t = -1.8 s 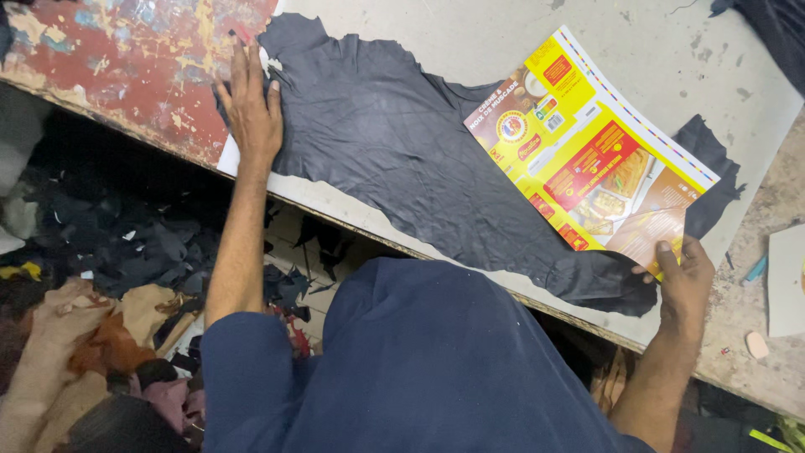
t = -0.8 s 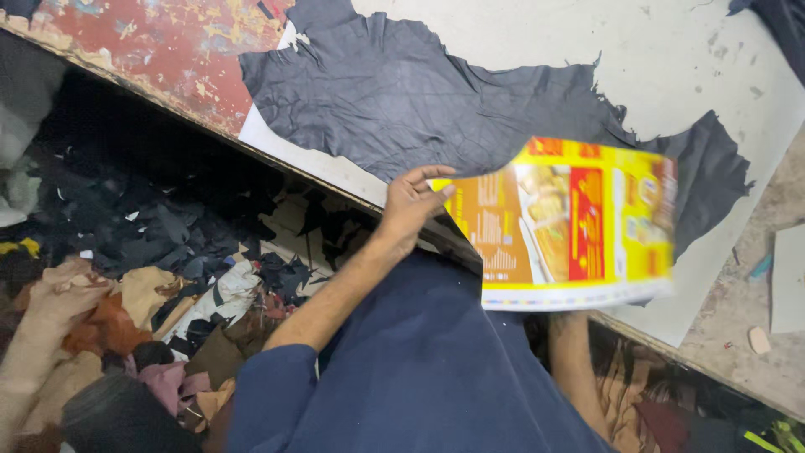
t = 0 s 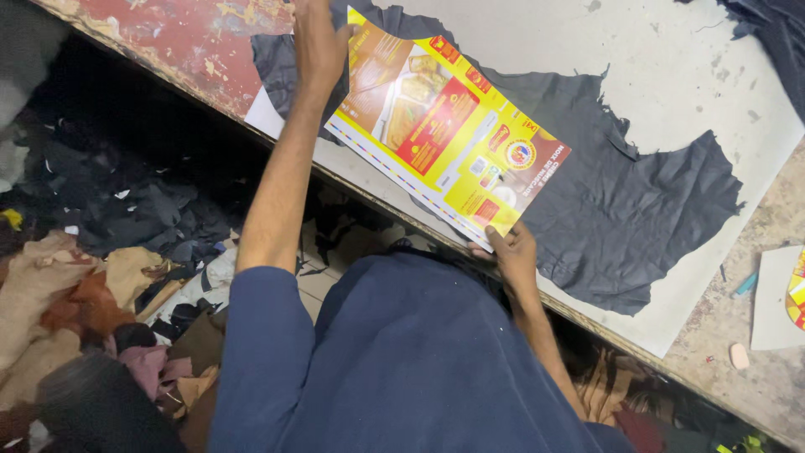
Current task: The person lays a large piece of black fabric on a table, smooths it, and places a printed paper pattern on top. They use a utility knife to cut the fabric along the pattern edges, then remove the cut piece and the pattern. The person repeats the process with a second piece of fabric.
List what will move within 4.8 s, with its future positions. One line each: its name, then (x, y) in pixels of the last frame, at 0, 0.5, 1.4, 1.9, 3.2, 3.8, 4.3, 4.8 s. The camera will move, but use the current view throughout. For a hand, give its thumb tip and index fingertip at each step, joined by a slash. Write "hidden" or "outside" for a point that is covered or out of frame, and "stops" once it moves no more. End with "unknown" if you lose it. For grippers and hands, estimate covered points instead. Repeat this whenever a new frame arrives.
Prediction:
left hand: (352, 26)/(335, 4) (338, 133)/(334, 107) (359, 160)/(348, 125) (361, 160)/(351, 133) (412, 157)/(382, 80) (422, 157)/(459, 91) (429, 174)/(465, 101) (433, 172)/(466, 92)
right hand: (490, 227)/(491, 215) (483, 219)/(528, 188) (479, 226)/(535, 191) (478, 229)/(532, 191) (561, 240)/(574, 223) (494, 67)/(507, 54) (500, 63)/(512, 47) (472, 45)/(484, 44)

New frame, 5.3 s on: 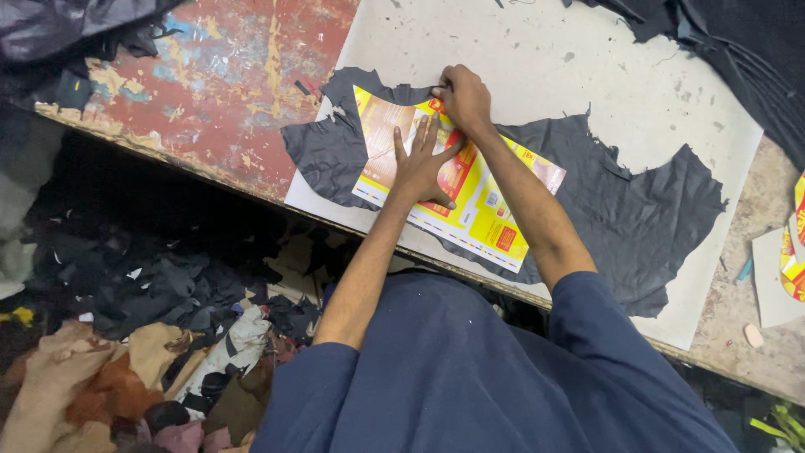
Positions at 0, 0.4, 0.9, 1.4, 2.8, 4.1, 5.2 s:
large ragged black fabric: (585, 195) (583, 192) (596, 218) stops
light blue utility knife: (745, 269) (745, 269) (745, 269) (745, 269) (745, 269) (753, 273) (591, 227)
left hand: (449, 211)/(461, 142) (449, 209)/(457, 137) (405, 194)/(398, 170) (365, 197)/(361, 180) (428, 215)/(420, 157) (412, 215)/(392, 143) (497, 233)/(519, 191)
right hand: (427, 86)/(439, 80) (426, 82)/(437, 74) (425, 165)/(429, 131) (424, 163)/(428, 126) (430, 243)/(436, 238) (731, 278)/(741, 263) (595, 236)/(607, 223)

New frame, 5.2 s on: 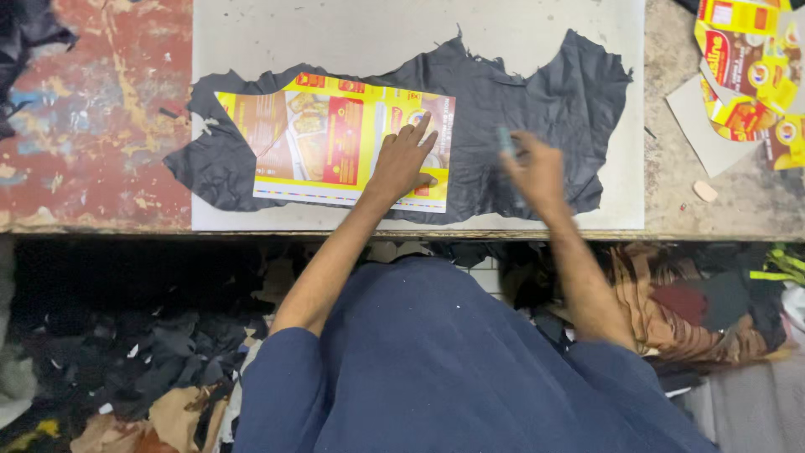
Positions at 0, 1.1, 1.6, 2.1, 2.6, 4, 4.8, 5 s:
light blue utility knife: (507, 143) (448, 243) (489, 246) (509, 208) (674, 212) (314, 194) (286, 183) (291, 179)
left hand: (427, 185)/(431, 136) (439, 201)/(454, 121) (428, 195)/(433, 157) (410, 216)/(413, 205) (419, 268)/(425, 259) unknown
right hand: (516, 152)/(523, 135) (447, 252)/(454, 230) (487, 241)/(490, 226) (515, 210)/(507, 210) (679, 221)/(682, 224) (334, 185)/(326, 178) (308, 176)/(295, 169) (317, 171)/(299, 169)

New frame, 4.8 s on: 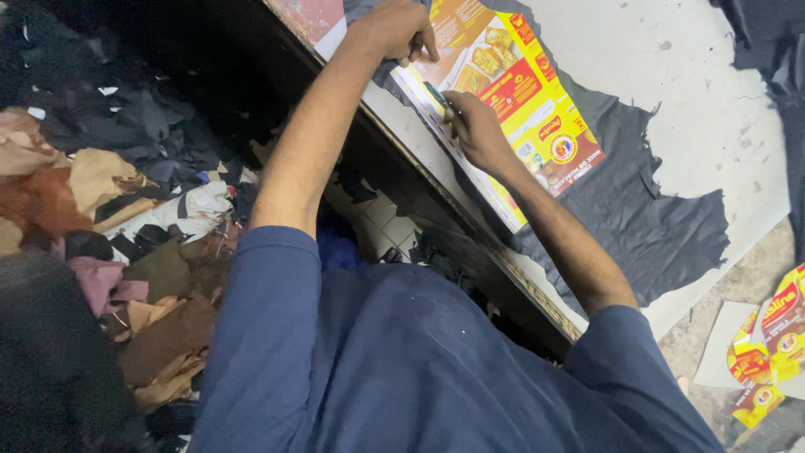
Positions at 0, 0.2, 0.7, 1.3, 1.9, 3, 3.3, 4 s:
light blue utility knife: (440, 101) (447, 101) (482, 138) (499, 139) (509, 145) (517, 190) (531, 164) (415, 84)
left hand: (405, 58)/(440, 56) (407, 55)/(440, 55) (413, 57)/(443, 50) (418, 40)/(446, 45) (415, 48)/(450, 46) (529, 202)/(534, 186) (457, 108)/(469, 91) (448, 54)/(429, 53)
right hand: (445, 109)/(438, 93) (455, 113)/(440, 97) (495, 151)/(477, 147) (513, 156)/(500, 140) (523, 164)/(508, 154) (513, 210)/(508, 192) (531, 180)/(523, 165) (408, 93)/(396, 71)

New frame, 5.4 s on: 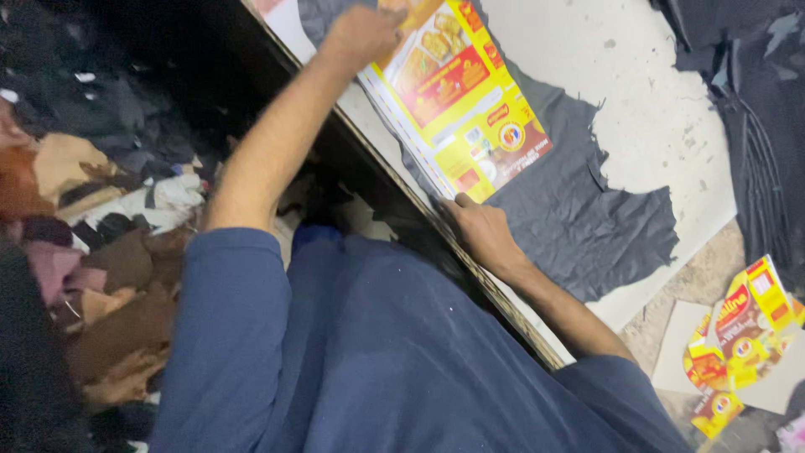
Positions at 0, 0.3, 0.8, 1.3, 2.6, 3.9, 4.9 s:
light blue utility knife: (450, 209) (478, 51) outside (428, 16) (377, 49) outside (361, 35)
thin black fabric strip: hidden (413, 103) (407, 45) stops
right hand: (458, 210)/(449, 194) (475, 54)/(482, 34) outside (433, 34)/(428, 13) (393, 54)/(380, 45) (414, 29)/(400, 29) (384, 63)/(367, 30)

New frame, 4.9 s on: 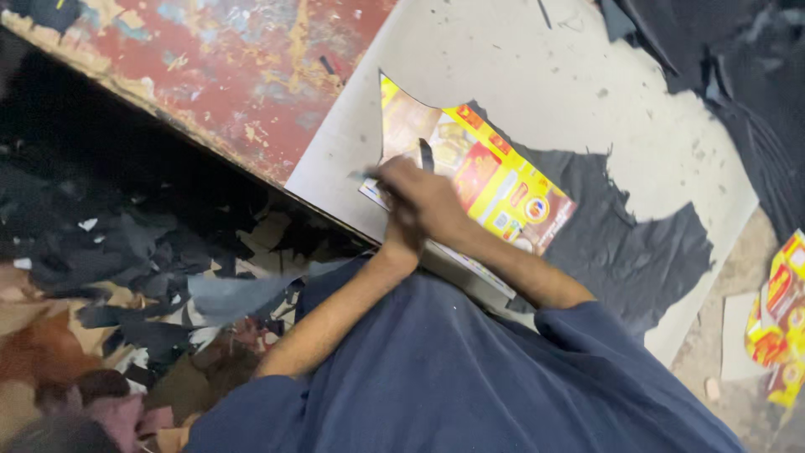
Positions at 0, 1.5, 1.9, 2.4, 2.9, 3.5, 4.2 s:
yellow printed paper pattern: (475, 182) (475, 182) (475, 182) (468, 195) (431, 135) outside outside
large ragged black fabric: (616, 245) (621, 278) (621, 278) (616, 268) stops
light blue utility knife: (377, 179) (597, 232) (603, 238) (535, 228) (504, 107) outside (441, 220)
pattern-shaped dark fabric panel: hidden hidden hidden hidden (446, 80) outside (293, 7)
left hand: (425, 199)/(416, 165) (467, 199)/(441, 110) (430, 156)/(432, 117) (415, 130)/(421, 86) (354, 101)/(358, 101) (222, 91)/(226, 83) (362, 188)/(371, 168)
right hand: (405, 194)/(384, 176) (575, 219)/(573, 209) (584, 224)/(584, 215) (519, 241)/(541, 220) (482, 123)/(484, 100) outside (438, 227)/(441, 211)

